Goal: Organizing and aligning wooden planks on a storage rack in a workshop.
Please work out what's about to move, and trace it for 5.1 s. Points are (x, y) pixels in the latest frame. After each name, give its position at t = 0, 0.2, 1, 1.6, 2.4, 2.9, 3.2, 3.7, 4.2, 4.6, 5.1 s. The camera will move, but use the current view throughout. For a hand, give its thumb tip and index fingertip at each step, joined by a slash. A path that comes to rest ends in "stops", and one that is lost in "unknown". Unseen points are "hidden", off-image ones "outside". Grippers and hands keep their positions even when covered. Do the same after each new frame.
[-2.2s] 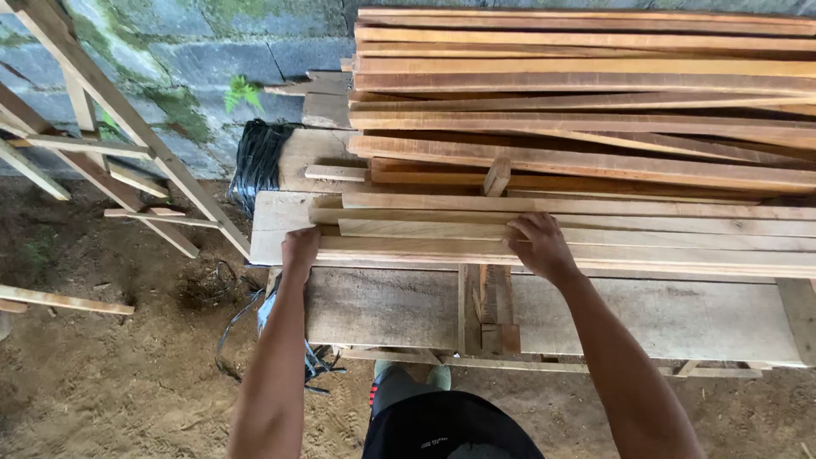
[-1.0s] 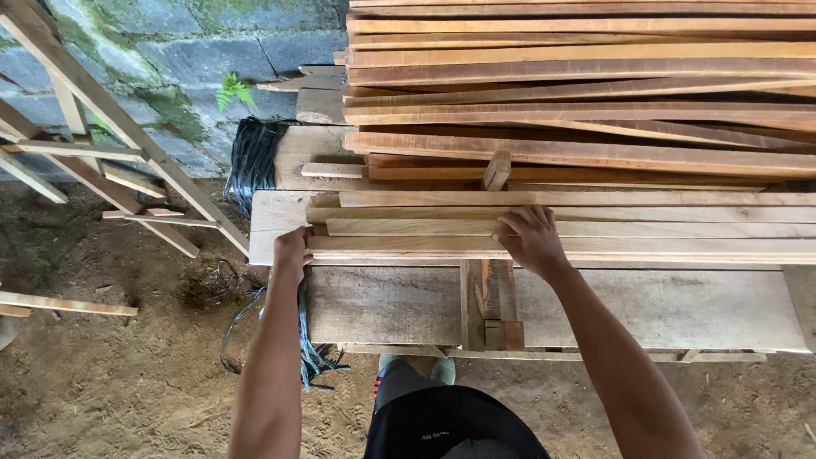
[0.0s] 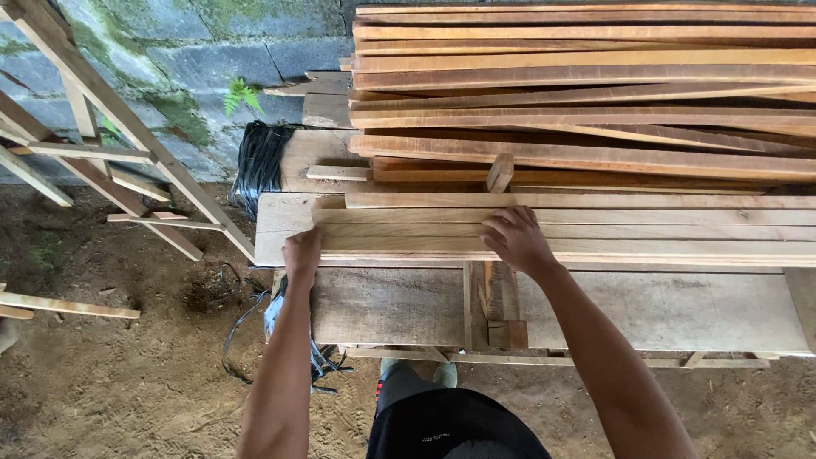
left hand: (320, 232)/(314, 237) (320, 230)/(316, 232) (319, 236)/(321, 247) (316, 231)/(318, 238) (316, 229)/(316, 234) (314, 231)/(312, 221) (306, 224)/(312, 222) (304, 223)/(304, 234) (305, 224)/(306, 230) (309, 227)/(307, 237) (314, 216)/(323, 235)

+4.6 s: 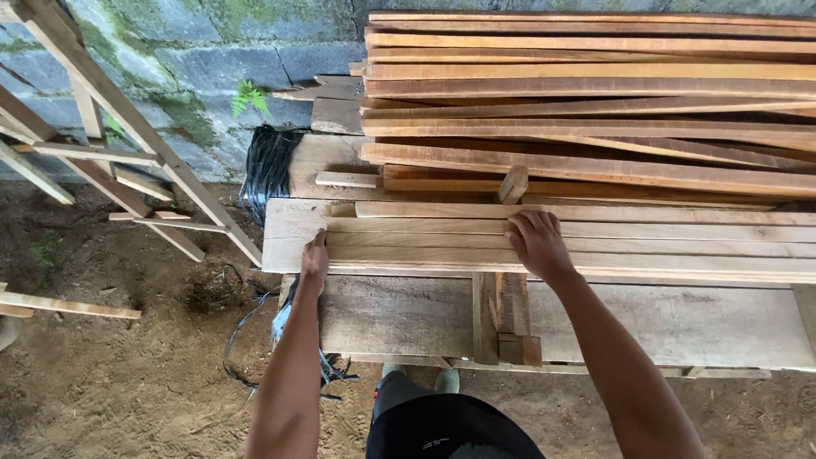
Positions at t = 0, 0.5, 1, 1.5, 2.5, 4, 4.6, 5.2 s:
left hand: (322, 229)/(318, 239) (327, 218)/(335, 237) (323, 221)/(332, 234) (324, 219)/(332, 235) (315, 219)/(323, 213) stops
right hand: (508, 234)/(511, 220) (506, 234)/(511, 219) (507, 234)/(512, 220) (508, 232)/(513, 218) (508, 226)/(532, 203) (512, 220)/(536, 217) (513, 223)/(532, 206) (510, 219)/(534, 210)

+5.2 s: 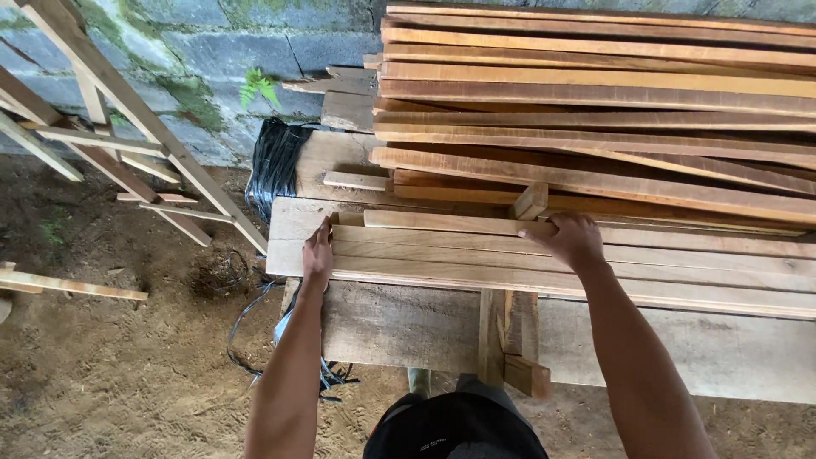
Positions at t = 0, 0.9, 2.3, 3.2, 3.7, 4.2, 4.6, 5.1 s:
left hand: (322, 224)/(326, 217) (329, 215)/(336, 235) (327, 210)/(335, 205) (332, 209)/(339, 207) (338, 215)/(343, 214) (329, 209)/(339, 214) (327, 212)/(334, 211) (347, 210)/(339, 206)
right hand: (520, 237)/(545, 227) (517, 239)/(541, 223) (477, 224)/(491, 214) (471, 227)/(484, 209) (461, 227)/(471, 203) (456, 226)/(471, 218) (454, 225)/(459, 213) (442, 227)/(450, 206)

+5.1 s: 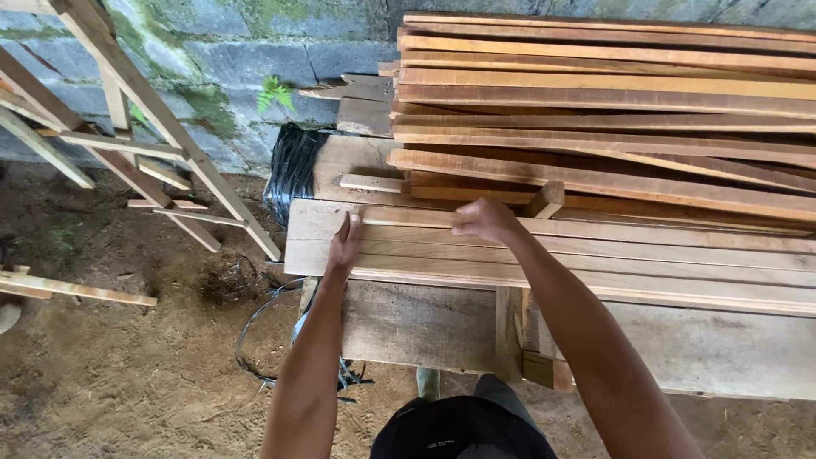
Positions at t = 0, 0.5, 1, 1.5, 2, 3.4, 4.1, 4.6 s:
left hand: (357, 216)/(348, 212) (379, 229)/(367, 222) (379, 230)/(354, 206) (379, 229)/(339, 200) (378, 227)/(348, 202) (357, 209)/(350, 195) (437, 278)/(428, 210) (474, 287)/(475, 221)
right hand: (451, 233)/(459, 212) (440, 231)/(448, 210) (449, 234)/(452, 205) (467, 245)/(466, 236) (464, 245)/(474, 230) (468, 241)/(487, 207) (472, 284)/(487, 221) (473, 283)/(492, 219)

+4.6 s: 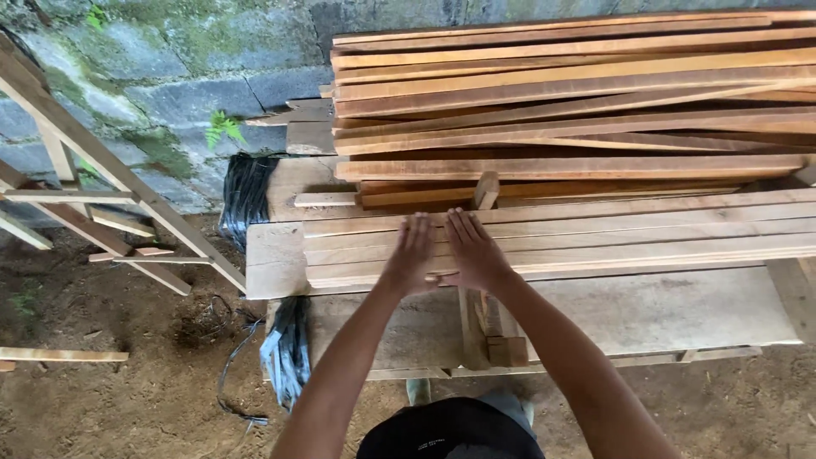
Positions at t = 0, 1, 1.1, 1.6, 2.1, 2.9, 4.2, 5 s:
left hand: (442, 285)/(433, 221) (525, 272)/(509, 209) (525, 274)/(509, 210) (529, 269)/(524, 206) (566, 273)/(562, 207) (596, 276)/(595, 215) (612, 279)/(605, 216) (578, 280)/(593, 228)
right hand: (439, 282)/(448, 217) (571, 267)/(573, 208) (570, 269)/(575, 210) (571, 270)/(576, 210) (582, 270)/(591, 213) (616, 271)/(637, 208) (742, 266)/(757, 203) (715, 273)/(728, 215)

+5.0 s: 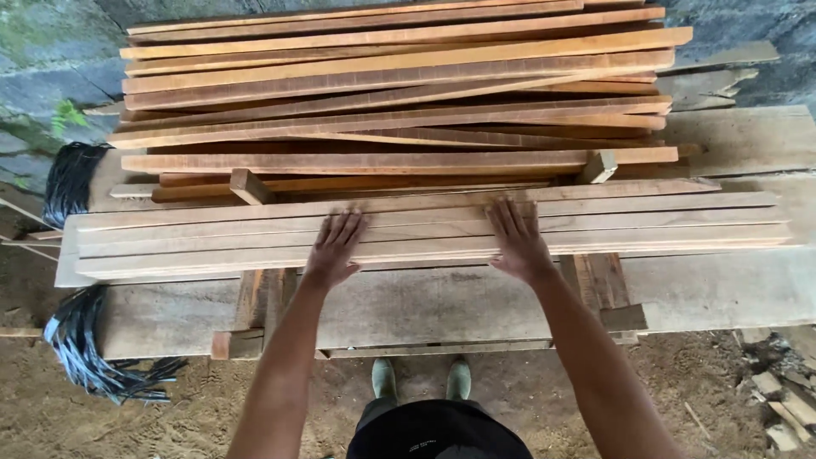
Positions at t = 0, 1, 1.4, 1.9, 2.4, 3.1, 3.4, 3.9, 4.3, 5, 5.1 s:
stack of long pale wooden planks: (453, 250) (453, 250) (447, 261) (442, 251) (442, 266) stops
left hand: (362, 268)/(364, 217) (342, 261)/(356, 225) (332, 250)/(356, 223) (326, 252)/(355, 226) (312, 279)/(354, 249) (336, 287)/(344, 281) (347, 300)/(350, 282) (371, 295)/(365, 292) (381, 300)/(388, 280) (294, 300)/(295, 292) (308, 314)/(297, 295)
right hand: (491, 265)/(490, 207) (478, 264)/(486, 215) (490, 265)/(486, 215) (490, 269)/(486, 218) (491, 291)/(493, 241) (496, 297)/(498, 269) (498, 303)/(502, 281) (454, 298)/(454, 288) (430, 307)/(423, 284) (531, 309)/(539, 286) (520, 316)/(529, 285)

